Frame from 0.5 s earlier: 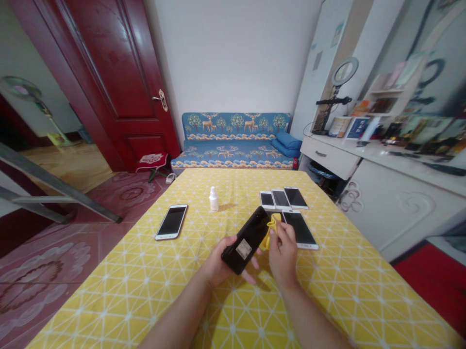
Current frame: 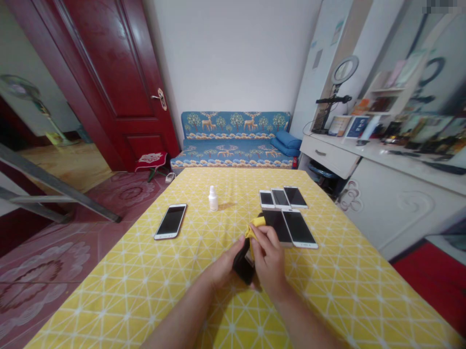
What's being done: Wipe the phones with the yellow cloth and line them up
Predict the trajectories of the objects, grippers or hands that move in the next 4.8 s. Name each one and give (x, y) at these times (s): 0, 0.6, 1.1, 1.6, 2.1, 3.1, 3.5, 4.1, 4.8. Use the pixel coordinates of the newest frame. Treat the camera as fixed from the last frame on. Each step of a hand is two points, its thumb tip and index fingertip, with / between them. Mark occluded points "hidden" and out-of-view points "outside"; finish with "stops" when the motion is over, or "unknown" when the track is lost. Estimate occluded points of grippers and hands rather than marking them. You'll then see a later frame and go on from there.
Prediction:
black smartphone: (245, 258) (231, 229) (236, 237) (245, 230) (308, 218) (322, 231) stops
yellow cloth: (254, 228) (233, 240) (257, 238) (254, 245) (250, 253) (233, 253) (233, 255) (234, 253) (255, 239)
white smartphone with reddish edge: (171, 221) (171, 221) (171, 221) (171, 221) (171, 221) (172, 220) (173, 222) (170, 207) (232, 224)
left hand: (244, 235)/(262, 250) (223, 225)/(239, 229) (226, 227)/(245, 233) (244, 237)/(241, 216) (246, 238)/(242, 221) (186, 223)/(175, 212) (183, 225)/(162, 217) (187, 216)/(160, 209) (229, 230)/(238, 225)
right hand: (256, 240)/(249, 224) (242, 252)/(229, 246) (263, 236)/(256, 229) (246, 241)/(245, 237) (323, 223)/(321, 213) (228, 271)/(228, 243) (235, 262)/(230, 252) (237, 257)/(229, 251) (256, 234)/(249, 236)

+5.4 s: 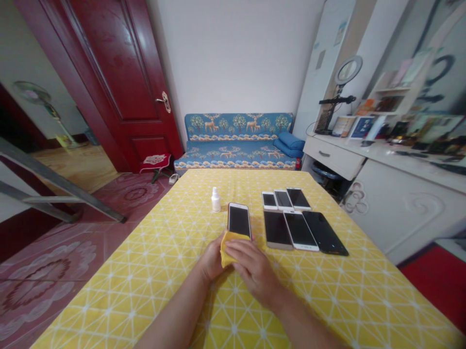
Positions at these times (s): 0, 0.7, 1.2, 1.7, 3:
yellow cloth: (230, 246) (259, 226) (248, 237) (233, 242) (265, 237)
white smartphone with reddish edge: (239, 228) (250, 249) (250, 256) (242, 229) (247, 247)
left hand: (231, 230)/(244, 237) (241, 240)/(258, 248) (245, 247)/(255, 252) (239, 237)/(243, 233) (243, 240)/(249, 228)
right hand: (236, 261)/(224, 248) (265, 235)/(261, 218) (256, 245)/(249, 228) (244, 256)/(233, 239) (273, 241)/(270, 225)

